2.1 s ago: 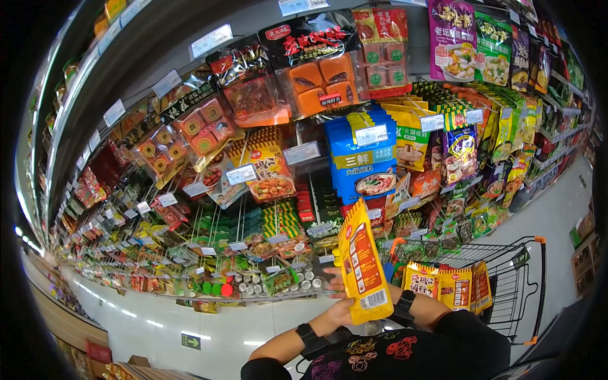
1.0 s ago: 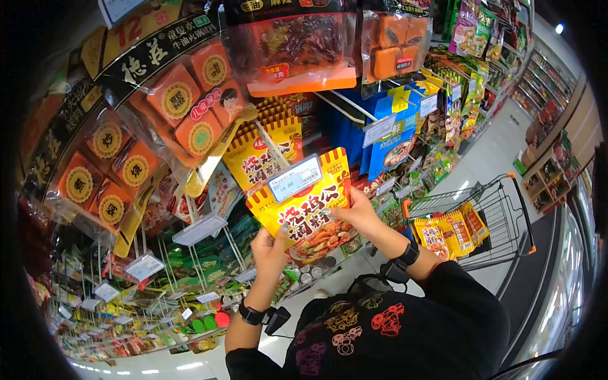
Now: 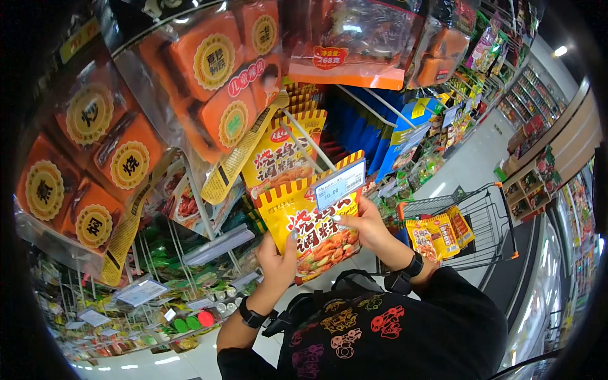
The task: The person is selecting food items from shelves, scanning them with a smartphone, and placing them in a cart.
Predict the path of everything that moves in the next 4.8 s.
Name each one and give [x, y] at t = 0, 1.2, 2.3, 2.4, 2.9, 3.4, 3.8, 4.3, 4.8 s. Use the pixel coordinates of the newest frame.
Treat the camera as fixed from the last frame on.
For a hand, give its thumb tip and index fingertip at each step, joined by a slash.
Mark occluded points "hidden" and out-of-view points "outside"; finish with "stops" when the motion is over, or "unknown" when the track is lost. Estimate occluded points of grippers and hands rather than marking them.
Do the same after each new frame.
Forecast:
yellow chicken seasoning packet: [315, 218] [316, 223] [281, 163] stops
left hand: [290, 234]/[286, 226] [318, 221]/[325, 198] [265, 196]/[257, 197] [266, 197]/[257, 198] [361, 283]/[355, 279] [421, 304]/[418, 304] [467, 274]/[465, 274] [447, 252]/[443, 252] [444, 250]/[443, 252]

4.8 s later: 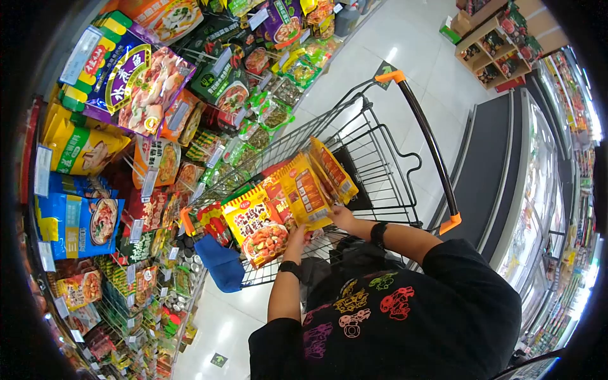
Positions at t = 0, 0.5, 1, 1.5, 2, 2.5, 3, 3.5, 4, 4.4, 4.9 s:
yellow chicken seasoning packet: [305, 194] [241, 239] [157, 357] [148, 339] [121, 308] [98, 313] [94, 314] [93, 305] [79, 285] [72, 279] [81, 287]
left hand: [303, 223]/[306, 224] [254, 267]/[255, 251] outside [165, 364]/[156, 344] [112, 334]/[113, 319] [89, 331]/[90, 327] [85, 326]/[84, 321] [86, 319]/[84, 314] [74, 308]/[71, 303] [76, 302]/[71, 298] [104, 320]/[92, 326]
right hand: [324, 214]/[325, 214] [290, 287]/[276, 285] [209, 376]/[202, 378] [138, 362]/[143, 364] [106, 305]/[99, 295] [91, 315]/[84, 305] unknown

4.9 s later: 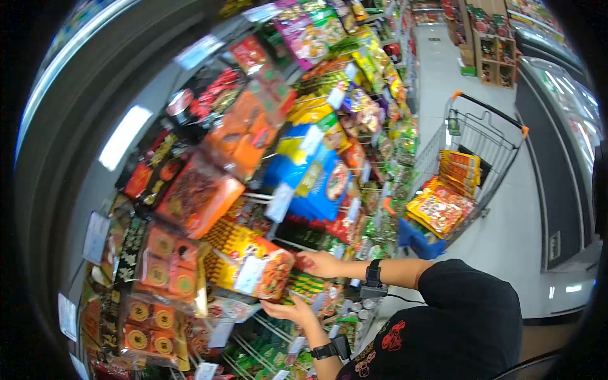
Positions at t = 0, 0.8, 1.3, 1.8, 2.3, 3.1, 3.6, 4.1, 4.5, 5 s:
yellow chicken seasoning packet: hidden hidden [461, 163] [451, 170] [451, 175] [447, 149] [449, 151] [442, 183] [442, 182] [448, 179]
left hand: [289, 293]/[262, 300] [464, 216]/[464, 214] [466, 177]/[465, 178] [463, 197]/[463, 198] [463, 189]/[462, 191] [456, 160]/[446, 155] [456, 169]/[450, 170] [444, 193]/[440, 196] stops
right hand: [306, 270]/[300, 255] [490, 204]/[488, 204] [479, 175]/[478, 175] [469, 188]/[469, 188] [472, 187]/[471, 186] [457, 154]/[454, 156] [456, 150]/[454, 155] [459, 179]/[459, 177] [462, 184]/[460, 182] [465, 148]/[462, 153]

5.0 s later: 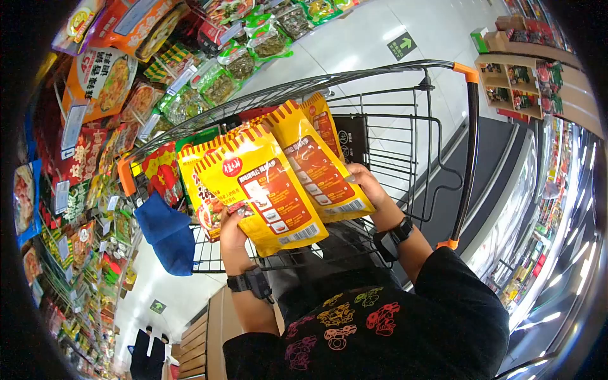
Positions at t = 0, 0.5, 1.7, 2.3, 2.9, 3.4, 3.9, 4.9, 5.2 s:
yellow chicken seasoning packet: [261, 192] [270, 195] [243, 186] [246, 183] [244, 184] [244, 183] [246, 200] [272, 199] [330, 179]
yellow chicken seasoning packet: [312, 166] [309, 189] [283, 173] [287, 172] [285, 171] [285, 172] [290, 186] [247, 280] [247, 280]
yellow chicken seasoning packet: [318, 123] [318, 123] [307, 141] [317, 149] [316, 149] [317, 148] [334, 184] [423, 298] [431, 308]
left hand: [241, 212]/[236, 193] [242, 215]/[242, 199] [227, 204]/[225, 190] [229, 204]/[227, 190] [229, 205]/[225, 189] [232, 207]/[226, 191] [225, 219]/[218, 197] [266, 203]/[257, 193] [315, 199]/[309, 190]
right hand: [350, 181]/[332, 184] [316, 189]/[303, 187] [321, 160]/[321, 155] [342, 165]/[332, 160] [342, 165]/[333, 161] [338, 164]/[330, 163] [336, 189]/[323, 181] [419, 258]/[412, 247] [421, 266]/[417, 257]

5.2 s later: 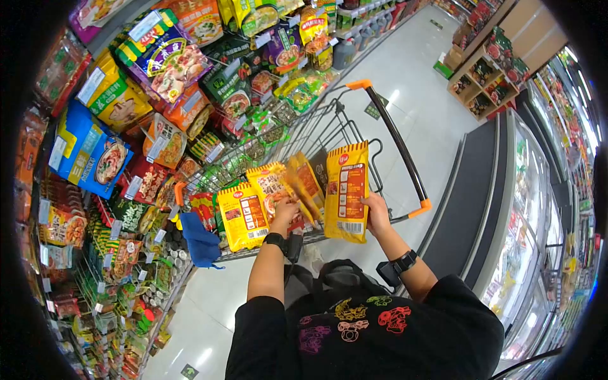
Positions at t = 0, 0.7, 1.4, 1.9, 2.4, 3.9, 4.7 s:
yellow chicken seasoning packet: [347, 193] [198, 238] [117, 320] [83, 271] [68, 250] [58, 231] [55, 212]
left hand: [298, 202]/[295, 200] [204, 267]/[202, 247] [121, 334]/[125, 325] [83, 288]/[84, 283] [69, 267]/[71, 263] [68, 254]/[58, 249] [69, 237]/[62, 230]
right hand: [363, 200]/[355, 194] [224, 252]/[209, 243] [101, 306]/[99, 303] [72, 261]/[72, 258] [60, 242]/[59, 238] [55, 224]/[57, 216] [60, 214]/[64, 203]

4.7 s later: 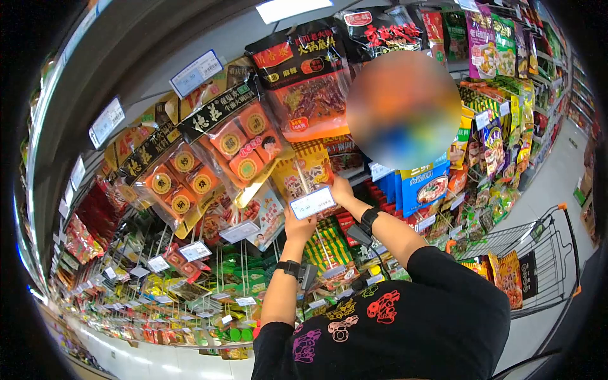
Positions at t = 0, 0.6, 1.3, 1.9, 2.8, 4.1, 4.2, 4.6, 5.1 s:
yellow chicken seasoning packet: hidden hidden [508, 273] [511, 268] [540, 234] [432, 281] [418, 274] [346, 233] [332, 223]
left hand: [313, 216]/[307, 203] [357, 285]/[355, 273] [478, 309]/[478, 309] [501, 294]/[498, 301] [527, 258]/[524, 247] [412, 306]/[404, 294] [400, 301]/[392, 291] [344, 260]/[332, 254] [333, 255]/[317, 246]
right hand: [320, 185]/[331, 181] [355, 236]/[363, 231] [491, 300]/[492, 298] [519, 293]/[519, 293] [528, 277]/[530, 275] [462, 286]/[458, 290] [449, 276]/[443, 279] [388, 240]/[390, 243] [370, 230]/[373, 238]

